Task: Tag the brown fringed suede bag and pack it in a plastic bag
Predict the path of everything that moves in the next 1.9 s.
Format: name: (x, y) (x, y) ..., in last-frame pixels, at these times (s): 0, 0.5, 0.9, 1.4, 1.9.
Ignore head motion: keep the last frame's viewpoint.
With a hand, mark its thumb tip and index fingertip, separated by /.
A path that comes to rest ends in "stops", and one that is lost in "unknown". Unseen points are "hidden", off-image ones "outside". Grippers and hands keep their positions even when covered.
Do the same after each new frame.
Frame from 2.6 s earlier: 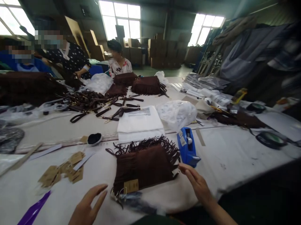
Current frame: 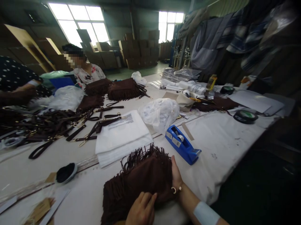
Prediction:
brown fringed suede bag: (140, 186) (132, 190) (137, 188) (131, 182) (135, 196)
left hand: (150, 205)/(158, 194) (106, 181)/(106, 176) (115, 164)/(119, 172) (123, 165)/(131, 163) outside/(144, 207)
right hand: (171, 155)/(155, 157) (146, 201)/(138, 182) (153, 150)/(151, 161) (135, 159)/(132, 161) (144, 175)/(135, 177)

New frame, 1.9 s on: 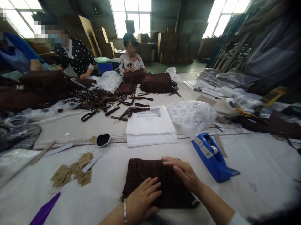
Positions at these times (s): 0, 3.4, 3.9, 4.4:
clear plastic bag: hidden hidden (158, 135) (153, 148)
left hand: (157, 214)/(166, 196) (116, 139)/(112, 137) (143, 139)/(145, 140) (131, 156)/(133, 161)

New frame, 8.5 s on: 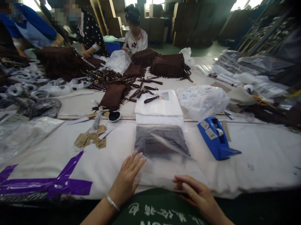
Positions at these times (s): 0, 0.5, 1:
left hand: (136, 175)/(145, 161) (141, 156)/(143, 152) (135, 174)/(145, 165)

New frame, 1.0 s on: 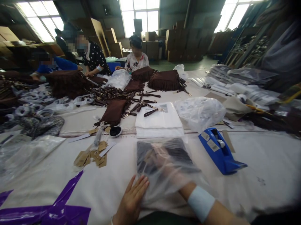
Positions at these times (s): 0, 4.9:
left hand: (137, 196)/(148, 185) (148, 190)/(157, 181)
right hand: (151, 160)/(150, 150) (170, 160)/(167, 153)

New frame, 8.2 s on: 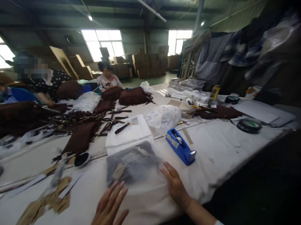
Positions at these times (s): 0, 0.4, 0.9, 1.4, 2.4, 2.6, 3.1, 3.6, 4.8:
brown fringed suede bag: (133, 164) (133, 164) (133, 164) (133, 164) (133, 164) (133, 164) (132, 183) (135, 179) (134, 176)
clear plastic bag: (136, 176) (135, 182) (137, 181) (137, 178) (134, 180) (134, 188) (136, 186) (137, 182) (136, 179)
left hand: (119, 208)/(123, 191) outside/(112, 209) (112, 219)/(123, 200) outside/(121, 197) (102, 208)/(106, 202) (99, 208)/(103, 203) (129, 185)/(127, 187) (131, 185)/(127, 185) (130, 186)/(127, 184)
right hand: (172, 184)/(161, 171) (177, 185)/(160, 181) (177, 180)/(162, 176) (177, 187)/(158, 179) (168, 180)/(165, 182) (164, 180)/(163, 182) (163, 178)/(165, 183) (190, 156)/(194, 150) (192, 159)/(196, 150)

